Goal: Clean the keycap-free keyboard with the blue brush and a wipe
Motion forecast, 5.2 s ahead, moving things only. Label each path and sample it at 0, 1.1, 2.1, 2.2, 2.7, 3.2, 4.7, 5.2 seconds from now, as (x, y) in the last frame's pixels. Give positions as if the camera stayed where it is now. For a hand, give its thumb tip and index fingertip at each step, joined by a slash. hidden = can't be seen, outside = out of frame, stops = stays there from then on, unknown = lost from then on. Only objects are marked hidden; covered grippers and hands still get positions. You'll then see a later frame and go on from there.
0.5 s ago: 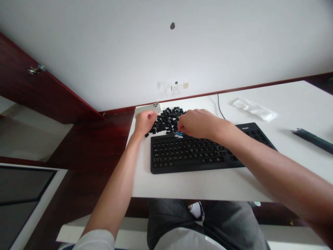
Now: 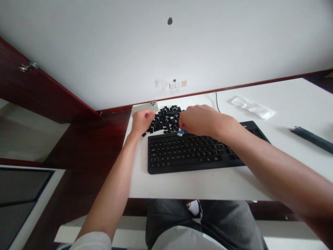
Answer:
blue brush with white bristles: (182, 132) (169, 141) (172, 132) (180, 132) (167, 139) (177, 132) (183, 131) (192, 129)
left hand: (154, 113)/(144, 120) (154, 112)/(145, 120) (155, 113)/(145, 121) (155, 113)/(145, 121) (156, 113)/(146, 120) (156, 113)/(147, 121) (157, 113)/(156, 121) (157, 112)/(155, 121)
right hand: (187, 125)/(182, 129) (177, 132)/(171, 138) (181, 127)/(173, 131) (185, 125)/(180, 129) (177, 131)/(169, 136) (184, 126)/(177, 131) (190, 124)/(187, 130) (197, 123)/(193, 125)

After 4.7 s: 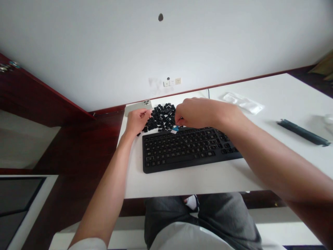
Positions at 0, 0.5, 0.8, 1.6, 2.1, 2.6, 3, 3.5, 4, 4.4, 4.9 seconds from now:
blue brush with white bristles: (176, 128) (186, 126) (200, 124) (272, 129) stops
white wipe: (243, 103) (243, 103) (243, 103) (243, 103) (235, 119) (180, 135) (210, 129) (201, 143) (188, 120) stops
left hand: (151, 111)/(150, 119) (151, 111)/(149, 119) (152, 111)/(150, 120) (154, 112)/(152, 119) (152, 111)/(151, 119) (153, 112)/(151, 119) (154, 112)/(152, 120) (154, 112)/(152, 120) (156, 113)/(153, 122) stops
right hand: (183, 121)/(180, 127) (190, 120)/(187, 122) (201, 118)/(201, 118) (283, 107)/(268, 107) (226, 115)/(222, 116) (172, 154)/(176, 136) (197, 143)/(206, 129) (201, 156)/(201, 141) (194, 118)/(191, 116) (195, 128)/(188, 133) (191, 133)/(188, 136)

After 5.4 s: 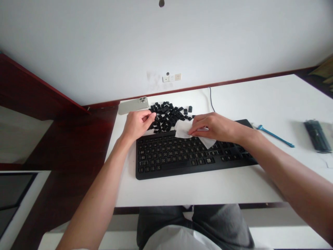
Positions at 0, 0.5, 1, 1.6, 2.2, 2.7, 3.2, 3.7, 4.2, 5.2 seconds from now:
white wipe: (193, 133) (195, 133) (195, 136) (207, 135) (213, 134) (209, 135) (233, 128) (213, 133) (221, 131) (212, 134)
right hand: (192, 133)/(189, 136) (191, 131)/(190, 132) (193, 132)/(188, 136) (204, 131)/(199, 134) (204, 131)/(201, 134) (200, 131)/(195, 134) (216, 123)/(216, 124) (203, 129)/(203, 132) (207, 130)/(207, 131) (272, 120)/(266, 121)

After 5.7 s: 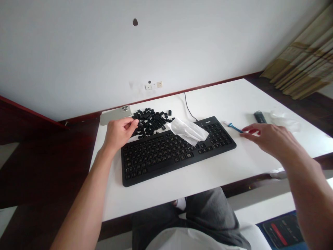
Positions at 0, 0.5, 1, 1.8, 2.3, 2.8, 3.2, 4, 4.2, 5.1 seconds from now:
blue brush with white bristles: (238, 129) (227, 142) (203, 154) (205, 151) (203, 154) (190, 177) outside (222, 154) (204, 155) (201, 160)
right hand: (240, 133)/(242, 132) (231, 145)/(229, 141) (211, 155)/(201, 153) (212, 152)/(203, 150) (208, 162)/(200, 154) (192, 183)/(187, 175) (41, 232)/(13, 233) (220, 152)/(214, 152) (207, 154)/(201, 155) (202, 160)/(196, 161)

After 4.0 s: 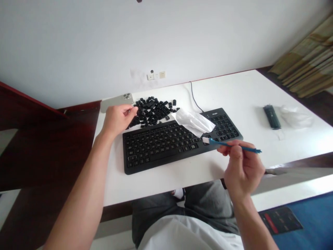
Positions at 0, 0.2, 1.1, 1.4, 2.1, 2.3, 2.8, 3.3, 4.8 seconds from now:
blue brush with white bristles: (232, 145) (210, 147) (206, 152) (199, 145) (201, 147) (203, 147) (203, 146) (199, 149) (151, 151)
right hand: (229, 143)/(222, 143) (214, 145)/(207, 146) (208, 151)/(202, 152) (200, 144)/(194, 147) (202, 147)/(196, 151) (204, 145)/(197, 148) (203, 146)/(197, 147) (202, 146)/(196, 147) (145, 152)/(142, 155)

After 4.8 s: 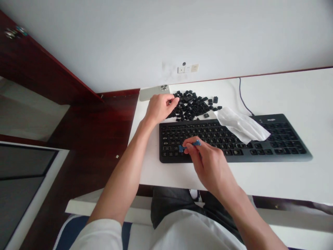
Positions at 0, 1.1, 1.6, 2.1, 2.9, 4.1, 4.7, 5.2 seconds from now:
blue brush with white bristles: (189, 146) outside stops
white wipe: (242, 126) (224, 123) (274, 120) (263, 135) (301, 146) (302, 149) (277, 137) (275, 137)
left hand: (179, 98)/(172, 109) (137, 91)/(141, 97) (143, 93)/(145, 98) stops
right hand: (187, 146)/(181, 148) (207, 140)/(204, 126) (264, 136)/(261, 122) (251, 159)/(255, 136) (301, 163)/(301, 145) (297, 161)/(300, 144) (257, 154)/(254, 135) (254, 148)/(252, 131)

